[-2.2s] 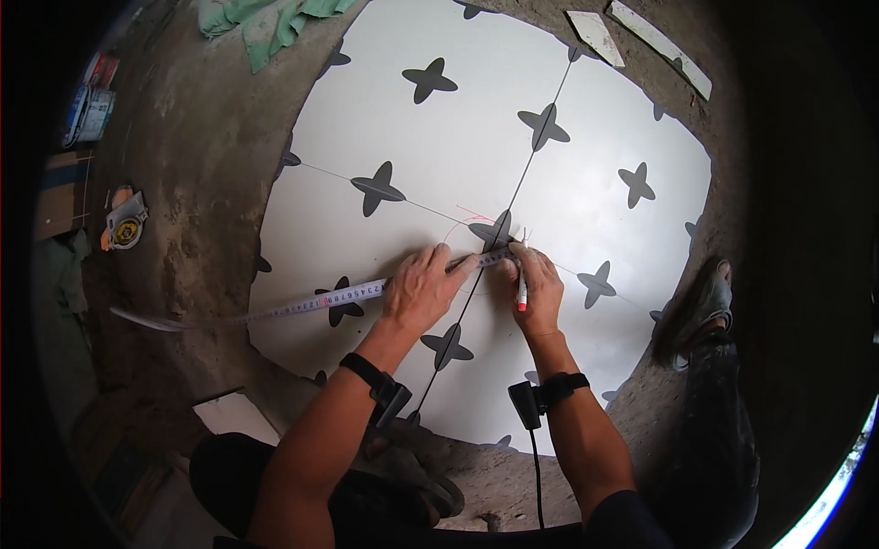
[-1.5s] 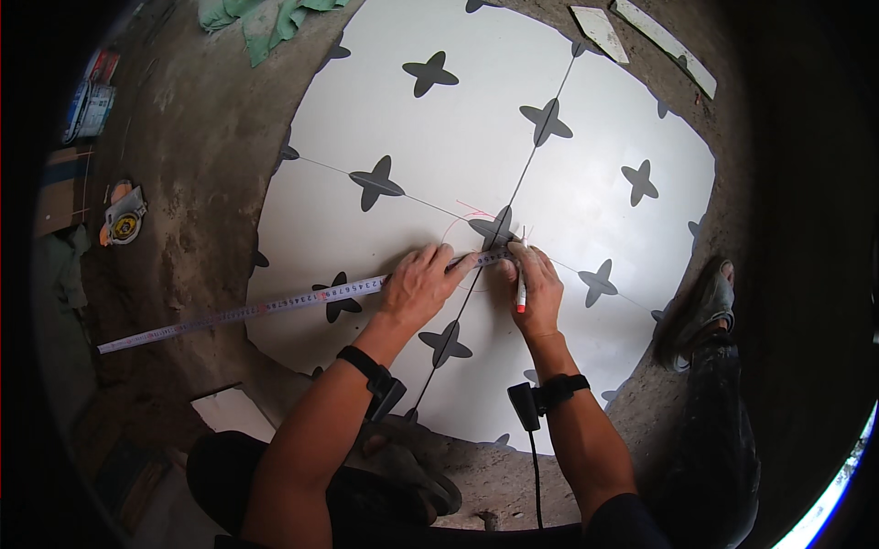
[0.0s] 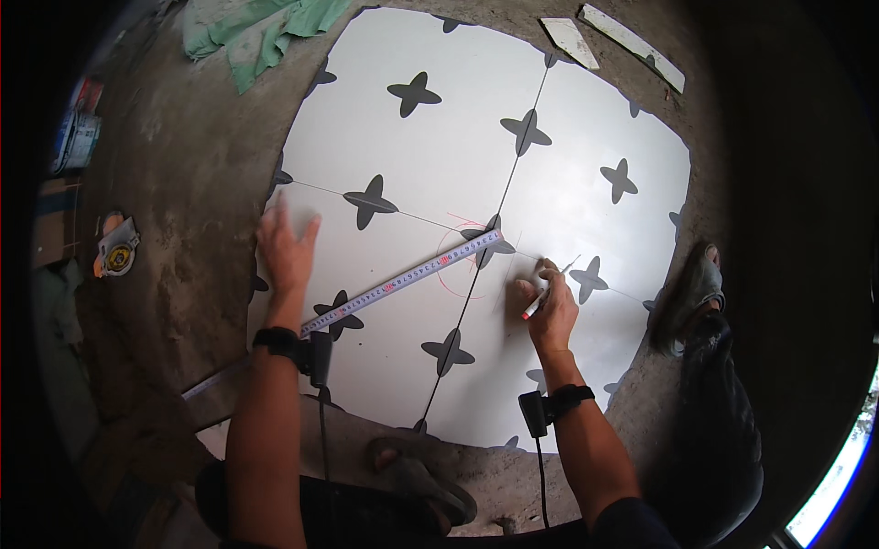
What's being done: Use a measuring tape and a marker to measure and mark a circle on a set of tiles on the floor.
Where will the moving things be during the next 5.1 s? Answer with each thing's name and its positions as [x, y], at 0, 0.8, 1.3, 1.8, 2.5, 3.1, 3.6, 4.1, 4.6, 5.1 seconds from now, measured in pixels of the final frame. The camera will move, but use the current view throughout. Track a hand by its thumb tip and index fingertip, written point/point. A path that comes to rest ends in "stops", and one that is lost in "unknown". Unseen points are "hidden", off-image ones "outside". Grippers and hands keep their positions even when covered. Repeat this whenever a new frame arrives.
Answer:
measuring tape strip: [360, 301] [360, 301] [408, 268] [336, 312] [355, 299] stops
white marker with red end: [544, 294] [537, 295] [536, 296] [535, 297] [628, 354] stops
left hand: [314, 220]/[281, 190] [296, 251]/[254, 239] [401, 262]/[393, 226] [416, 276]/[421, 245] [268, 274]/[246, 252] [280, 274]/[260, 257] [268, 269]/[251, 255] [277, 239]/[262, 229] [269, 211]/[262, 207] [272, 221]/[260, 203]
right hand: [523, 283]/[543, 276] [516, 292]/[535, 282] [517, 291]/[535, 281] [518, 290]/[535, 280] [618, 341]/[634, 343] [620, 345]/[635, 357] stops

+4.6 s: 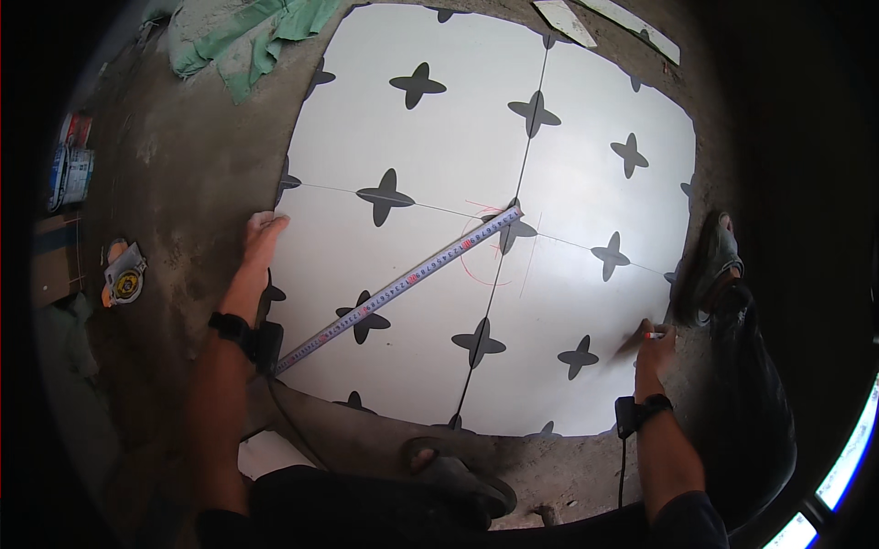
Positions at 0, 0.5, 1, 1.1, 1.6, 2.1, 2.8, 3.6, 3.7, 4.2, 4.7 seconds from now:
measuring tape strip: [385, 295] [385, 295] [453, 252] [473, 237] [495, 257] [504, 258] [506, 256] [511, 254] [511, 254] [512, 250] [514, 241]
white marker with red end: [658, 334] [657, 339] [584, 278] [570, 272] [553, 273] [533, 278] [533, 273] [581, 258] [582, 255] [569, 241] [570, 242]
left hand: [285, 217]/[277, 215] [288, 226]/[274, 211] [424, 282]/[439, 242] [434, 277]/[461, 240] [441, 291]/[484, 257] [453, 290]/[495, 253] [451, 291]/[496, 250] [467, 312]/[493, 258] [467, 312]/[493, 258] [467, 308]/[493, 256] [473, 308]/[493, 250]
right hand: [646, 322]/[657, 331] [648, 325]/[659, 333] [566, 267]/[585, 259] [555, 262]/[570, 252] [541, 269]/[548, 257] [531, 277]/[526, 263] [531, 269]/[525, 256] [555, 238]/[553, 228] [557, 236]/[553, 227] [541, 219]/[537, 233] [541, 220]/[539, 225]

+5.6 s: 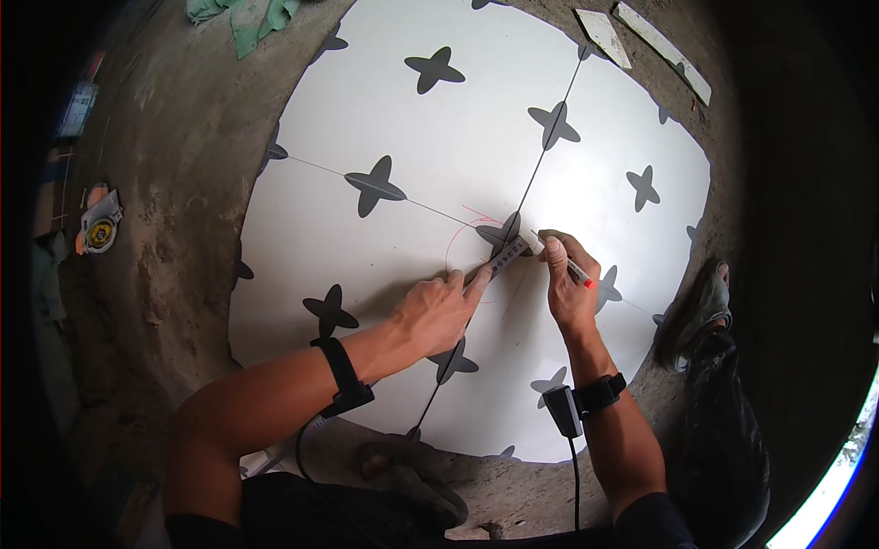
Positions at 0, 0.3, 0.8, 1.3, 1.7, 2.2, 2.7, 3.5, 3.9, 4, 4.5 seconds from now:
measuring tape strip: [503, 258] [503, 258] [503, 256] [501, 259] [389, 391] [399, 389] [505, 262] stops
white marker with red end: [573, 268] [570, 267] [566, 267] [561, 262] [560, 255] [556, 253] [580, 254] [571, 258] [565, 256] stops

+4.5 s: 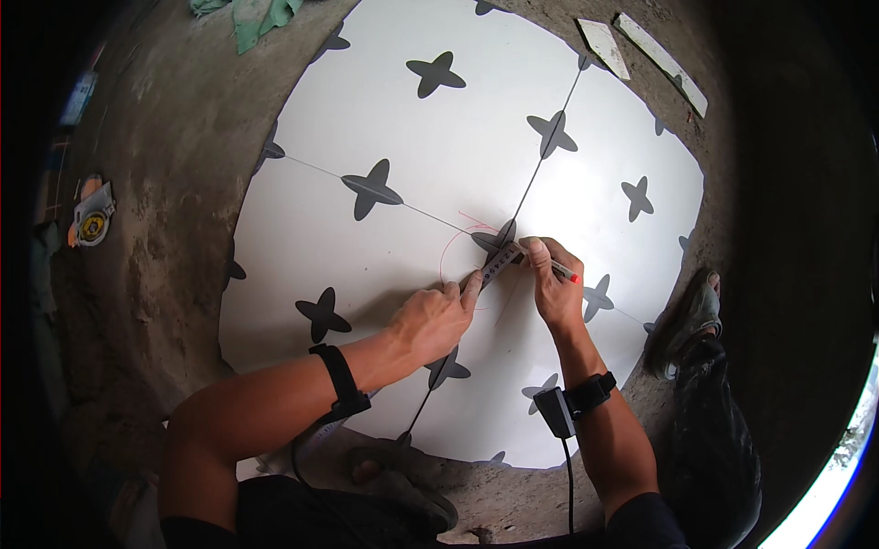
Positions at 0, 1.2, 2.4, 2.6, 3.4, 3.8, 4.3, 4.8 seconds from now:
measuring tape strip: [494, 266] [496, 265] [384, 396] [390, 396] [399, 394] [404, 392] [392, 385] [392, 378]
left hand: [448, 314]/[472, 272] [451, 320]/[472, 272] [453, 325]/[475, 273] [454, 328]/[475, 274] [456, 331]/[475, 274] [458, 333]/[475, 275] [454, 330]/[475, 273] [448, 324]/[474, 272]

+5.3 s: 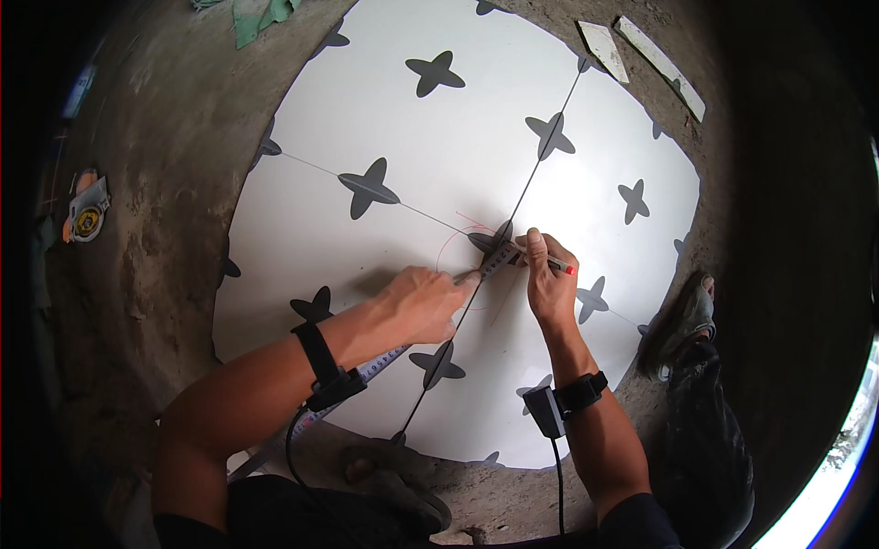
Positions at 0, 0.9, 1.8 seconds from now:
measuring tape strip: [379, 364] [479, 271] [293, 279]
white marker with red end: [549, 261] [555, 274] [550, 286]
left hand: [440, 319]/[469, 271] [424, 290]/[463, 270] [418, 277]/[467, 265]
right hand: [535, 229]/[519, 249] [544, 239]/[524, 261] [541, 255]/[523, 278]

